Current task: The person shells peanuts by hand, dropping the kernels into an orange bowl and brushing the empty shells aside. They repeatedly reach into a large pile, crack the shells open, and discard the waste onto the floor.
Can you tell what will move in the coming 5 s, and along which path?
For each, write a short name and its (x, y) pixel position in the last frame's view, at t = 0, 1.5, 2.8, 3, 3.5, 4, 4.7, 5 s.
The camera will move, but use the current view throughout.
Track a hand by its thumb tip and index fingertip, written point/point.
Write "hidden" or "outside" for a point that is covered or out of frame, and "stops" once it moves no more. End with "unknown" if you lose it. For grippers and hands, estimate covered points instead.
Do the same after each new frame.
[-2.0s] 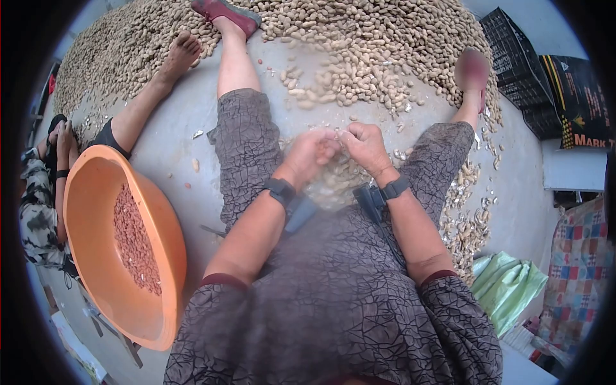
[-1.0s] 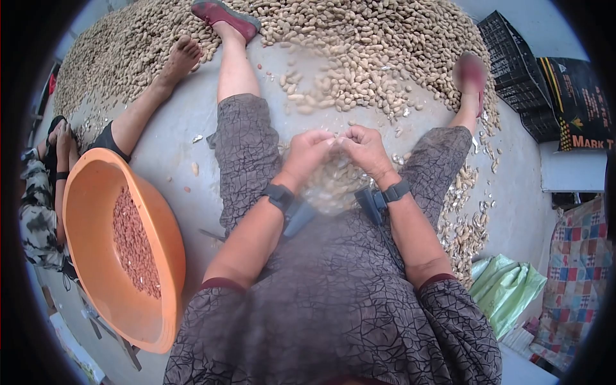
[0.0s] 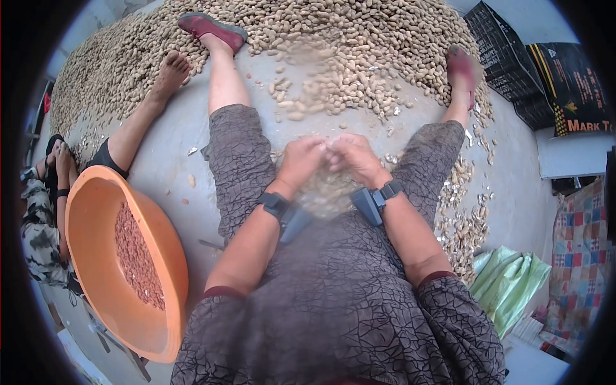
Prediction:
left hand: (323, 146)/(325, 142) (313, 138)/(320, 145) (324, 149)/(323, 143) (325, 150)/(326, 144) (323, 144)/(327, 141) (322, 145)/(324, 143) (318, 137)/(322, 140) (319, 139)/(319, 142)

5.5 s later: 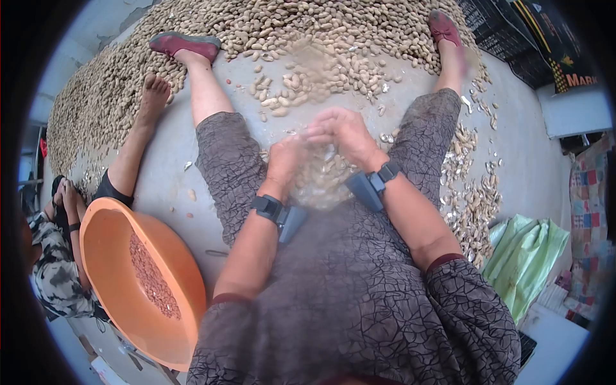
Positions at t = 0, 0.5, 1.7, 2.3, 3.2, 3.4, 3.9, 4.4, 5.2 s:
peanut pod: hidden (307, 101) (296, 126) (296, 130) hidden hidden hidden hidden (305, 123)
left hand: (302, 136)/(309, 143) (297, 131)/(305, 131) (289, 122)/(296, 126) (301, 128)/(312, 125) (302, 134)/(313, 126) (301, 136)/(312, 128) (303, 137)/(313, 124) (305, 134)/(316, 134) (300, 129)/(307, 119)
right hand: (321, 126)/(313, 123) (305, 104)/(303, 100) (295, 128)/(302, 124) (295, 128)/(289, 134) (295, 128)/(288, 135) (298, 126)/(292, 134) (297, 128)/(289, 136) (299, 122)/(297, 133) (307, 123)/(306, 135)

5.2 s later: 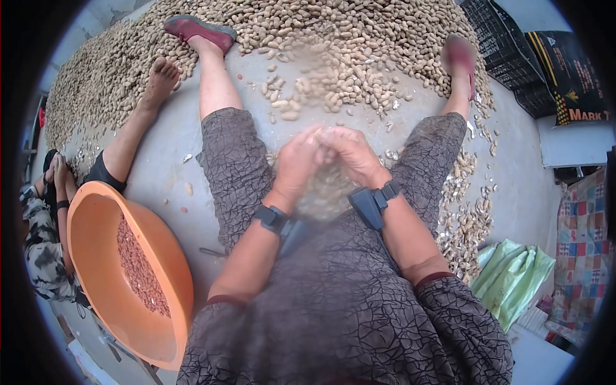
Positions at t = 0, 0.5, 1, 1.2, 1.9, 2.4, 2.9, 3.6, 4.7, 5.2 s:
peanut pod: (321, 133) (321, 139) (309, 140) (309, 141) (322, 149) (323, 144) (314, 147) (320, 144) hidden hidden
peanut pod: hidden hidden hidden hidden hidden hidden hidden hidden (328, 121) (322, 141)
left hand: (314, 138)/(322, 128) (313, 143)/(322, 138) (300, 136)/(311, 140) (302, 138)/(313, 144) (314, 136)/(318, 151) (319, 152)/(324, 153) (316, 146)/(322, 149) (317, 152)/(323, 152) (309, 142)/(313, 136) (319, 149)/(322, 142)
right hand: (324, 134)/(320, 145) (320, 138)/(318, 146) (315, 141)/(314, 147) (311, 150)/(314, 152) (325, 142)/(320, 143) (324, 149)/(326, 145) (319, 157)/(322, 156) (325, 151)/(326, 147) (327, 122)/(330, 121) (321, 141)/(330, 142)

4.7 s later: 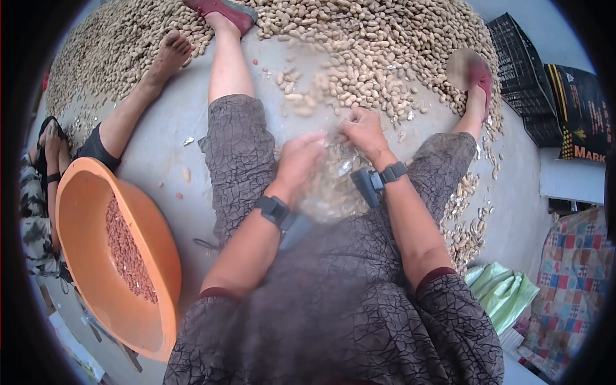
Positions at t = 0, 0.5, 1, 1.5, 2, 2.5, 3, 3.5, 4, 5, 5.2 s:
peanut pod: (344, 124) (336, 145) (338, 152) (337, 156) (339, 153) (339, 150) (341, 152) (337, 151) (341, 153) stops
left hand: (323, 144)/(326, 137) (333, 153)/(336, 146) (336, 160)/(343, 158) (333, 166)/(338, 167) (335, 164)/(339, 164) (331, 157)/(338, 157) (336, 158)/(344, 160) (336, 159)/(337, 164) (338, 168)/(339, 168) (334, 155)/(336, 150) (329, 155)/(337, 153)
right hand: (343, 125)/(345, 124) (336, 145)/(344, 147) (337, 153)/(342, 152) (336, 157)/(343, 158) (336, 153)/(342, 155) (340, 147)/(339, 151) (348, 148)/(346, 147) (342, 147)/(339, 147) (343, 156)/(342, 156) (351, 147)/(348, 150) (345, 146)/(344, 150)

